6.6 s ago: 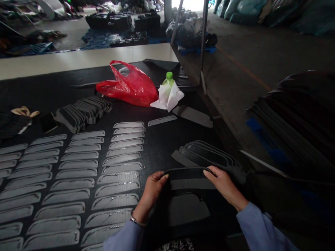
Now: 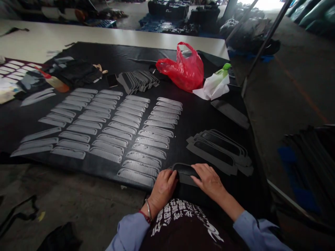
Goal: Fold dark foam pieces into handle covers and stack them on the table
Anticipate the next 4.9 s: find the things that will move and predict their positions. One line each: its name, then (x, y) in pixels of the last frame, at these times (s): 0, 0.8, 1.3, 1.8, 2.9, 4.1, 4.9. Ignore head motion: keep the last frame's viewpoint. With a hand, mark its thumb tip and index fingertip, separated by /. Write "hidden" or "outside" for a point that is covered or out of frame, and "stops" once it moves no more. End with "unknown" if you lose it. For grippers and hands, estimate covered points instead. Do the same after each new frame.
black strip with grey glued back: (186, 170) (188, 169) (189, 169) (192, 170) (206, 170) (208, 169) (198, 163)
left hand: (175, 179)/(177, 172) (176, 178)/(178, 169) (176, 179)/(179, 170) (176, 179)/(180, 169) (174, 179)/(179, 170) (177, 178)/(183, 170) (176, 180)/(186, 173)
right hand: (194, 175)/(191, 166) (193, 174)/(190, 166) (193, 175)/(190, 167) (194, 176)/(191, 166) (216, 178)/(214, 178) (215, 177)/(215, 178) (186, 158)/(187, 148)

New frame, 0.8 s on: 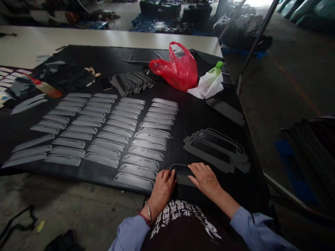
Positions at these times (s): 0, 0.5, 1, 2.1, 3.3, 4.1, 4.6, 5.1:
black strip with grey glued back: (184, 171) (185, 171) (188, 171) (202, 170) (204, 169) (194, 164) stops
left hand: (174, 180)/(175, 170) (174, 180)/(176, 171) (174, 180)/(178, 170) (172, 180)/(177, 171) (175, 180)/(180, 171) (174, 181)/(183, 173) stops
right hand: (191, 174)/(188, 167) (191, 175)/(187, 167) (191, 176)/(188, 166) (214, 177)/(212, 177) (213, 176)/(213, 177) (184, 158)/(184, 149) (185, 158)/(184, 148) (189, 159)/(188, 148)

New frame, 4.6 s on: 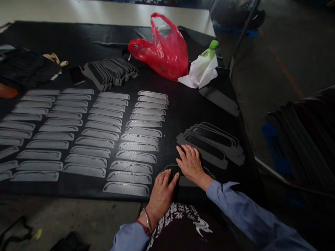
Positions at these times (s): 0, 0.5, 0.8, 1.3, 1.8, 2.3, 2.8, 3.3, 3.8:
grey foam base piece: (186, 178) (186, 178) (186, 178) (184, 176) (189, 170) (195, 162) (201, 157) (199, 145) (200, 140)
black strip with grey glued back: (186, 173) (186, 173) (186, 173) (187, 176) (195, 168) (200, 162) (206, 153) (201, 139) (202, 136)
grey foam base piece: hidden hidden hidden hidden (189, 190) (191, 178) (190, 178) (185, 176) (182, 173)
left hand: (170, 184)/(179, 174) (170, 183)/(179, 174) (166, 188)/(170, 182) (165, 187)/(167, 179) (169, 187)/(169, 177) (182, 180)/(185, 168) (183, 180)/(185, 170) (182, 180)/(185, 169) (197, 164)/(192, 153)
right hand: (180, 158)/(178, 147) (184, 159)/(182, 148) (161, 158)/(161, 146) (191, 187)/(190, 166) (199, 182)/(197, 161) (207, 169)/(194, 165) (207, 171)/(197, 160) (196, 151)/(196, 137) (239, 145)/(244, 136)

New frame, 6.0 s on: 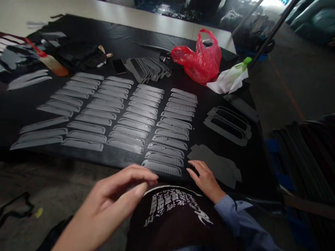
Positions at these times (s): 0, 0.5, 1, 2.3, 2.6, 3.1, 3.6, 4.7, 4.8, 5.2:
black strip with grey glued back: (161, 168) (160, 167) (159, 170) (185, 165) (225, 175) (228, 175) (221, 162) (216, 161) stops
right hand: (190, 169)/(188, 163) (179, 178)/(177, 169) (180, 178)/(177, 172) (229, 164)/(227, 152) (244, 181)/(238, 169) (240, 183)/(231, 172) (232, 170)/(228, 160) (227, 167)/(224, 159) stops

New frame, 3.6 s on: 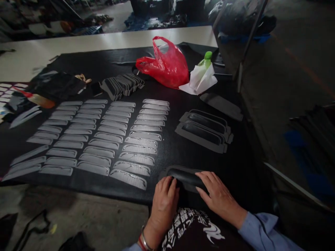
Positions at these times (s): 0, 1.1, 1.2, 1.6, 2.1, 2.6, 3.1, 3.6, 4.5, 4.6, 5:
left hand: (175, 188)/(177, 180) (173, 182)/(175, 173) (173, 182)/(175, 173) (173, 182)/(175, 172) (172, 182)/(175, 172) (173, 181)/(174, 172) (173, 181)/(175, 171) (173, 181)/(175, 170) (179, 185)/(181, 174) stops
right hand: (199, 187)/(195, 175) (197, 183)/(192, 172) (197, 183)/(193, 172) (197, 182)/(192, 172) (197, 183)/(193, 172) (198, 183)/(193, 172) (199, 183)/(193, 172) (197, 181)/(193, 171) (217, 185)/(214, 186) (215, 185)/(213, 187) (212, 181)/(213, 186)

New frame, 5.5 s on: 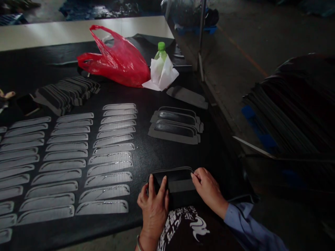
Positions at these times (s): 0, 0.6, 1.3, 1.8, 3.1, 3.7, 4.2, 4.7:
left hand: (165, 191)/(165, 178) (166, 192)/(167, 178) (167, 190)/(169, 177) (171, 190)/(173, 177) (185, 185)/(171, 164) (168, 179)/(157, 164) (153, 190)/(139, 176) (150, 194)/(138, 182)
right hand: (193, 174)/(195, 179) (192, 174)/(195, 179) (192, 174)/(194, 179) (192, 174)/(194, 180) (174, 162)/(170, 155) (173, 162)/(168, 155) (157, 170)/(153, 156) (172, 192)/(163, 177)

